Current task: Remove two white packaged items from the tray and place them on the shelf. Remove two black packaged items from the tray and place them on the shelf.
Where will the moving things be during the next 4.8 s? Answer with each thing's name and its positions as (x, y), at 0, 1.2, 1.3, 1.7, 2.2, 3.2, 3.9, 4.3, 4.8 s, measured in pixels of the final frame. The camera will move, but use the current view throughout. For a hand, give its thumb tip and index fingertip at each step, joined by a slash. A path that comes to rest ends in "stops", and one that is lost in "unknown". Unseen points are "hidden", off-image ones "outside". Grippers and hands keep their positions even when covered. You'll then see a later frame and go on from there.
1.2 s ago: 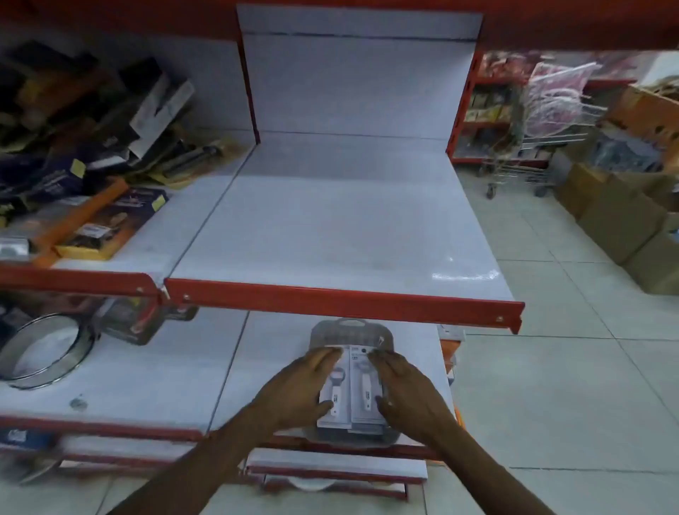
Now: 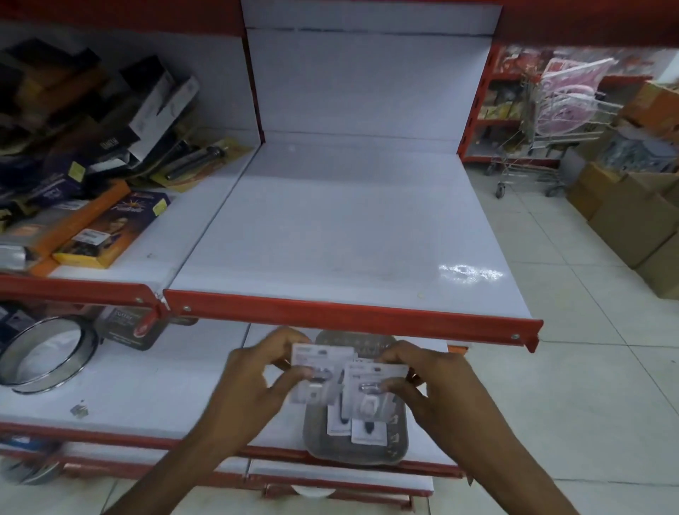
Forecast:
packaged white bottle opener: (319, 374) (309, 261) (309, 264) (311, 267) (311, 269) stops
packaged white bottle opener: (373, 390) (360, 263) (360, 266) (358, 269) stops
packaged black bottle opener: (338, 415) (338, 415) (338, 415) (338, 415) (338, 415) (340, 395) (342, 364) (380, 266) (404, 256)
packaged black bottle opener: (369, 428) (369, 428) (369, 428) (369, 428) (369, 428) (365, 398) (384, 369) (500, 248) (457, 257)
left hand: (313, 371)/(310, 355) (310, 276)/(315, 229) (309, 280)/(317, 231) (312, 286)/(319, 235) (312, 285)/(316, 235) (345, 419)/(355, 349) (341, 371)/(341, 357) (370, 223)/(357, 187) (402, 228)/(385, 194)
right hand: (385, 381)/(376, 370) (353, 271)/(358, 238) (351, 274)/(358, 240) (348, 277)/(356, 248) (350, 277)/(358, 237) (362, 427)/(357, 349) (386, 365)/(380, 357) (481, 188)/(472, 171) (442, 220)/(432, 211)

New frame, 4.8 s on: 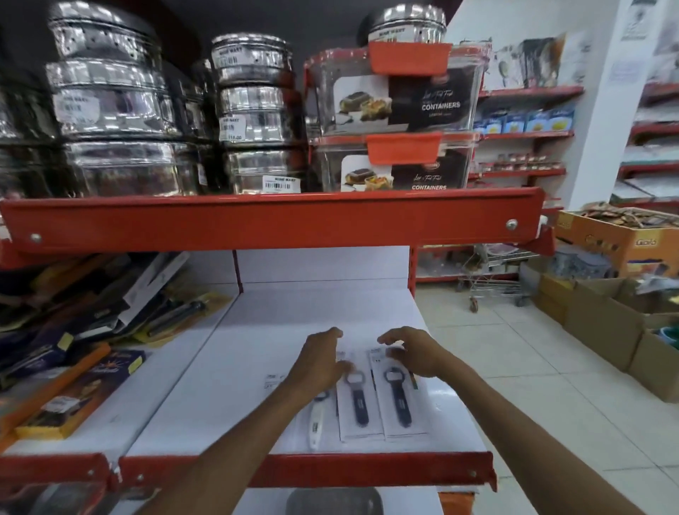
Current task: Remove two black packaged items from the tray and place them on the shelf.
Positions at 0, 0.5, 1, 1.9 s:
packaged black bottle opener: (358, 394) (359, 401) (359, 412) (361, 414)
packaged black bottle opener: (398, 392) (405, 401) (405, 413) (396, 414)
left hand: (356, 364)/(340, 333) (367, 418)/(358, 363) (365, 441)/(365, 379) (323, 445)/(328, 378)
right hand: (392, 353)/(384, 345) (396, 396)/(396, 381) (392, 409)/(392, 394) (371, 411)/(371, 381)

